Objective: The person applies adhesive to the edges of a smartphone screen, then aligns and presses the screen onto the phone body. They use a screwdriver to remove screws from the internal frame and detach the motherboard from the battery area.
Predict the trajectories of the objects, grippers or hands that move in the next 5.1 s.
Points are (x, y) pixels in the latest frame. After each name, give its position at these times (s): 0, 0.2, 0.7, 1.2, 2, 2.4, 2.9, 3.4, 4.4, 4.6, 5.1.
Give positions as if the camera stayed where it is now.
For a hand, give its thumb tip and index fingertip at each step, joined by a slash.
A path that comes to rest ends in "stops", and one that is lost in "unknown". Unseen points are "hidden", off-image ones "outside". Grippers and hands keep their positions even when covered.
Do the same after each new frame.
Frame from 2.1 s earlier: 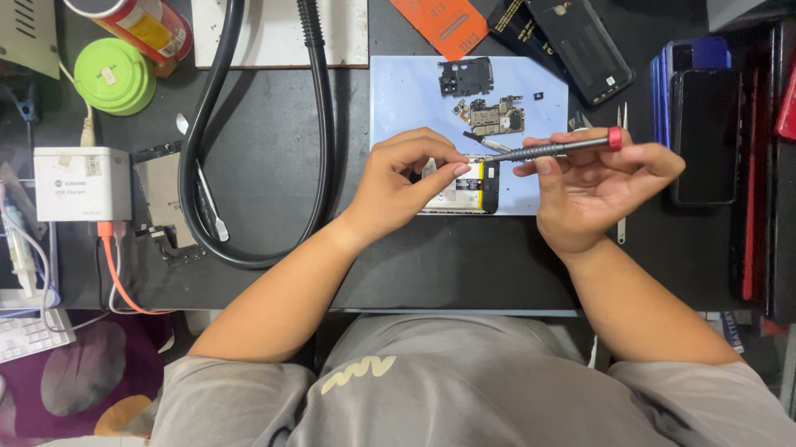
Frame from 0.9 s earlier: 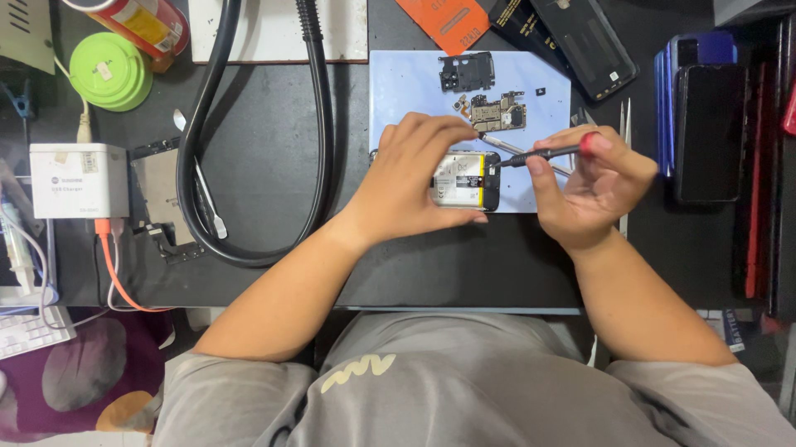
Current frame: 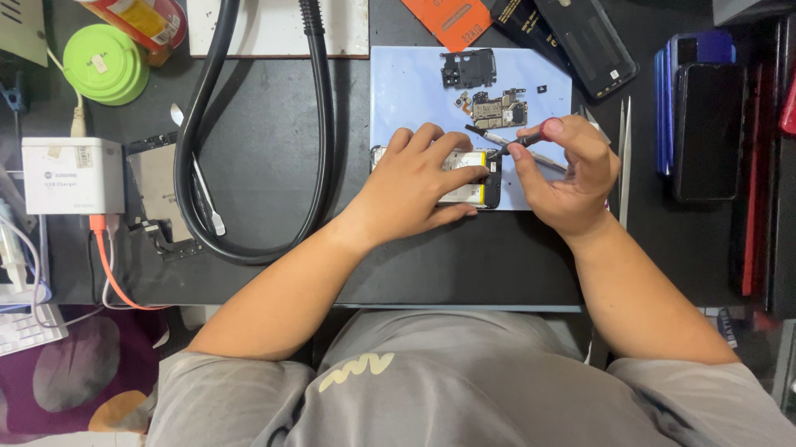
precision screwdriver with red cap: (522, 142) (519, 143) (518, 140) (513, 137) (520, 136) (511, 141) (509, 146) (542, 119) (545, 117) (539, 120) (539, 124)
left hand: (471, 216)/(483, 176) (471, 215)/(483, 175) (470, 211)/(490, 171) (469, 207)/(491, 171) (468, 208)/(491, 172) (469, 208)/(491, 171) (467, 216)/(486, 179) (445, 160)/(443, 138) (476, 167)/(463, 157) stops
right hand: (514, 147)/(551, 125) (508, 150)/(542, 128) (512, 146)/(542, 119) (512, 149)/(537, 131) (508, 148)/(545, 124) (501, 158)/(529, 128) (499, 163)/(522, 131) (523, 134)/(583, 93) (520, 135)/(598, 85) (511, 143)/(579, 90) (516, 142)/(585, 93)

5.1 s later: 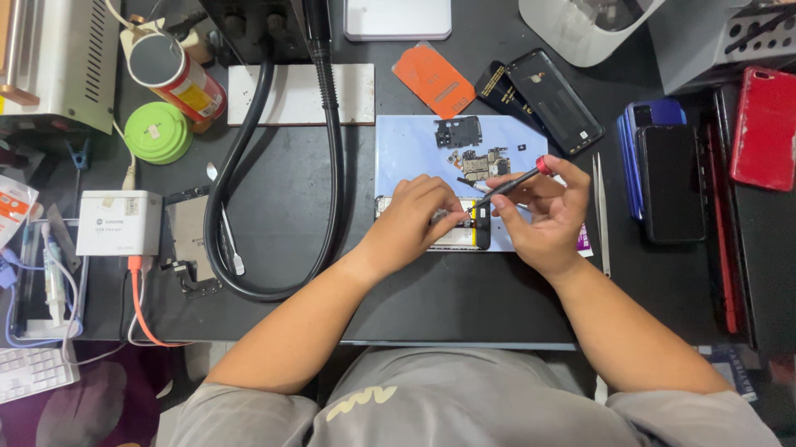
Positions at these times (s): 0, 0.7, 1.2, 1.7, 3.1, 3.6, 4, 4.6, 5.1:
precision screwdriver with red cap: (511, 185) (521, 181) (511, 182) (508, 182) (493, 191) (494, 200) (497, 190) (498, 190) (514, 171)
opened smartphone body with battery: (437, 223) (440, 224) (427, 210) (426, 209) (426, 209) (428, 211) (427, 208) (429, 207) (423, 211)
left hand: (465, 222)/(452, 214) (468, 261)/(468, 191) (458, 232)/(468, 194) (456, 232)/(466, 192) (457, 232)/(467, 191) (459, 234)/(470, 194) (459, 231)/(469, 191) (461, 229)/(470, 189) (474, 217)/(463, 198)
right hand: (495, 200)/(542, 160) (505, 194)/(556, 161) (500, 190)/(536, 163) (496, 192)/(528, 164) (490, 207)/(503, 184) (488, 208)/(508, 187) (497, 203)/(511, 178) (490, 200)/(509, 174) (505, 180)/(559, 141)

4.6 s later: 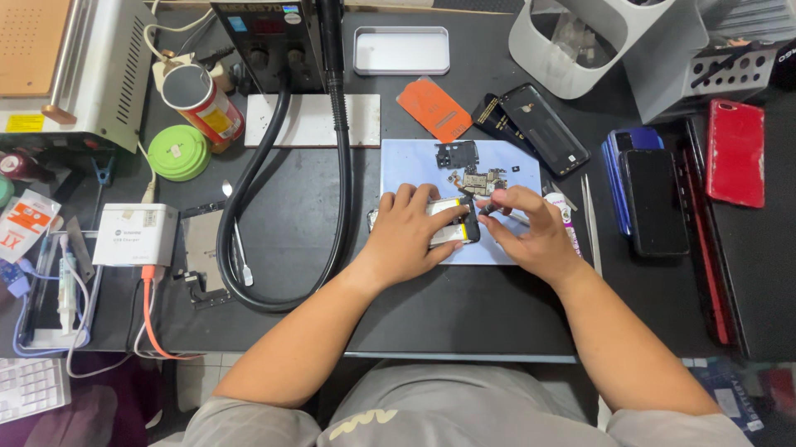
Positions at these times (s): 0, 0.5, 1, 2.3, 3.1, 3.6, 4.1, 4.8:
precision screwdriver with red cap: (489, 209) (503, 194) (507, 198) (511, 203) (506, 208) (509, 210) stops
left hand: (456, 247)/(464, 210) (468, 233)/(458, 215) (465, 230)/(456, 221) (447, 218)/(445, 212) (450, 222)/(446, 219) stops
right hand: (482, 220)/(498, 192) (495, 204)/(540, 168) (497, 205)/(544, 172) (499, 212)/(552, 188) (491, 218)/(543, 195) (494, 215)/(545, 205) (493, 221)/(547, 212) (492, 221)/(545, 211)

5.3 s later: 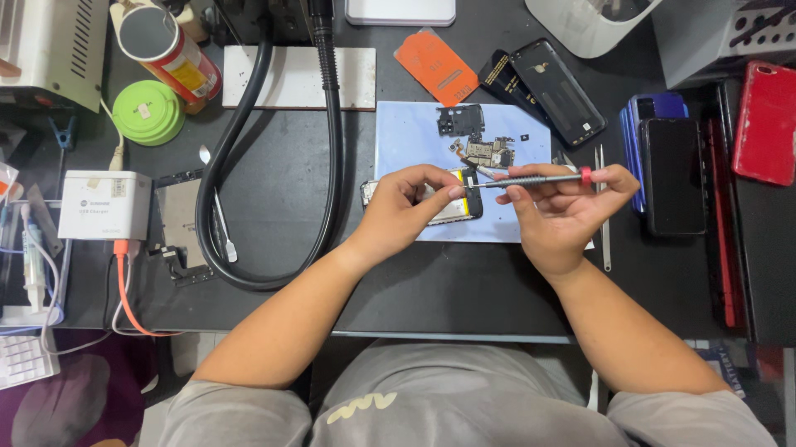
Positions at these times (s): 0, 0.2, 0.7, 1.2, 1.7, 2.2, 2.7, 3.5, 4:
precision screwdriver with red cap: (530, 181) (529, 178) (511, 173) (496, 174) (488, 182) (486, 184) (485, 187) (516, 161) (515, 166)
left hand: (457, 192)/(459, 190) (472, 215)/(466, 180) (458, 228)/(455, 180) (456, 226)/(454, 179) (455, 226)/(454, 178) (457, 224)/(454, 176) (456, 228)/(453, 180) (466, 209)/(459, 191) (462, 208)/(453, 200)
right hand: (513, 186)/(580, 173) (510, 187)/(574, 171) (493, 186)/(537, 161) (484, 189)/(518, 161) (495, 190)/(511, 172) (482, 195)/(507, 172) (478, 204)/(502, 177) (501, 169)/(560, 140) (496, 173)/(558, 146)

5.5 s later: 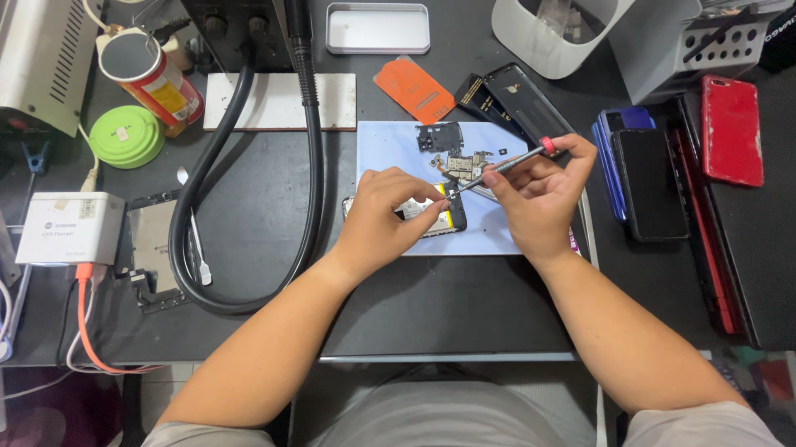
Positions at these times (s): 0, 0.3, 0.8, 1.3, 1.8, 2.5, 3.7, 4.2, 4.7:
precision screwdriver with red cap: (506, 168) (504, 173) (488, 176) (479, 175) (469, 182) (473, 183) (469, 185) (467, 184) (485, 169)
left hand: (444, 209)/(438, 204) (443, 209)/(439, 204) (439, 242)/(430, 181) (439, 242)/(430, 182) (438, 242)/(431, 182) (441, 243)/(434, 184) (440, 249)/(431, 180) (442, 245)/(429, 178) (435, 237)/(426, 173)
right hand: (491, 174)/(549, 144) (481, 186)/(543, 155) (473, 186)/(516, 157) (465, 188)/(502, 154) (465, 195)/(488, 166) (464, 199)/(494, 172) (462, 202)/(485, 172) (465, 202)/(485, 171) (473, 186)/(512, 151)

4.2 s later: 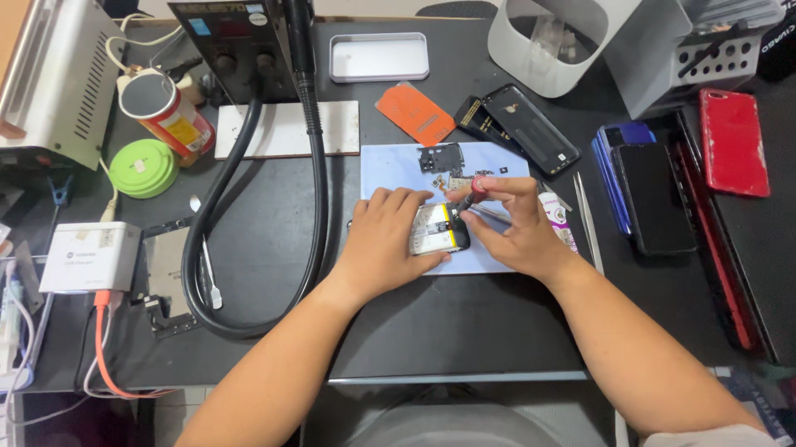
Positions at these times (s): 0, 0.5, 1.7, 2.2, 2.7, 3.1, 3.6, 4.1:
precision screwdriver with red cap: (466, 201) (483, 186) (516, 168) (524, 167) (500, 174) (488, 174) (492, 178) (491, 182)
opened smartphone body with battery: (412, 232) (409, 230) (415, 233) (420, 208) (406, 187) (423, 198) (437, 215) (452, 281)
left hand: (444, 261)/(430, 196) (437, 253)/(427, 191) (428, 263)/(418, 199) (443, 230)/(406, 180) (402, 193)/(381, 167) (420, 204)/(394, 177) (431, 220)/(403, 156) (456, 284)/(471, 227)
right hand: (466, 219)/(483, 188) (473, 202)/(509, 168) (505, 167)/(526, 168) (519, 168)/(520, 162) (498, 176)/(504, 168) (494, 186)/(496, 176) (492, 186)/(496, 178) (463, 244)/(460, 222)

